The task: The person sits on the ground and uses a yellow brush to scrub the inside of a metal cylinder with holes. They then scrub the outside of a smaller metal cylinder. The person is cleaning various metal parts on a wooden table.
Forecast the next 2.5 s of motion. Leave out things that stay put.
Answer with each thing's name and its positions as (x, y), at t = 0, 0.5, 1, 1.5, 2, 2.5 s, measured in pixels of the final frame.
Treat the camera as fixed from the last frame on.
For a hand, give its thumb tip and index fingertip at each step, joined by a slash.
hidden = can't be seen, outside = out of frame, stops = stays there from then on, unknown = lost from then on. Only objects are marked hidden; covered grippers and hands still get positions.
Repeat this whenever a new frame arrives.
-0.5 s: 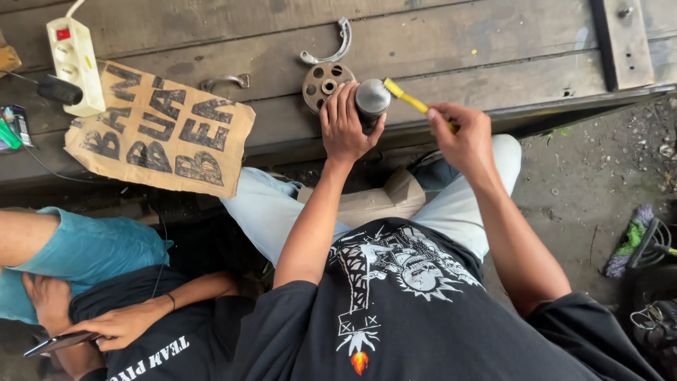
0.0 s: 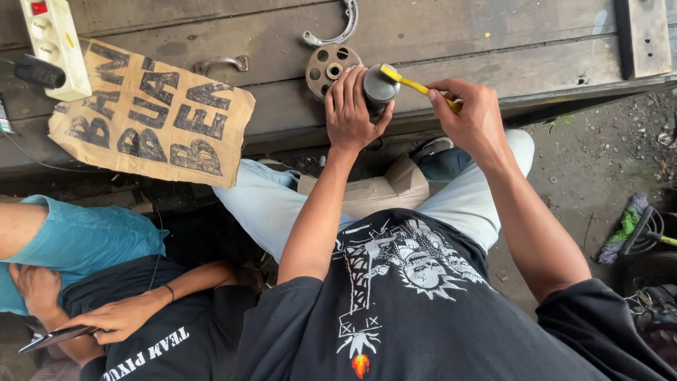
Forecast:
yellow toothbrush: (419, 88) (425, 81) (421, 95) (409, 101) (412, 89) (412, 72)
right hand: (431, 93)/(429, 89) (438, 86)/(439, 84) (433, 98)/(434, 99) (424, 104)/(424, 105) (430, 94)/(428, 88) (426, 79)/(427, 75)

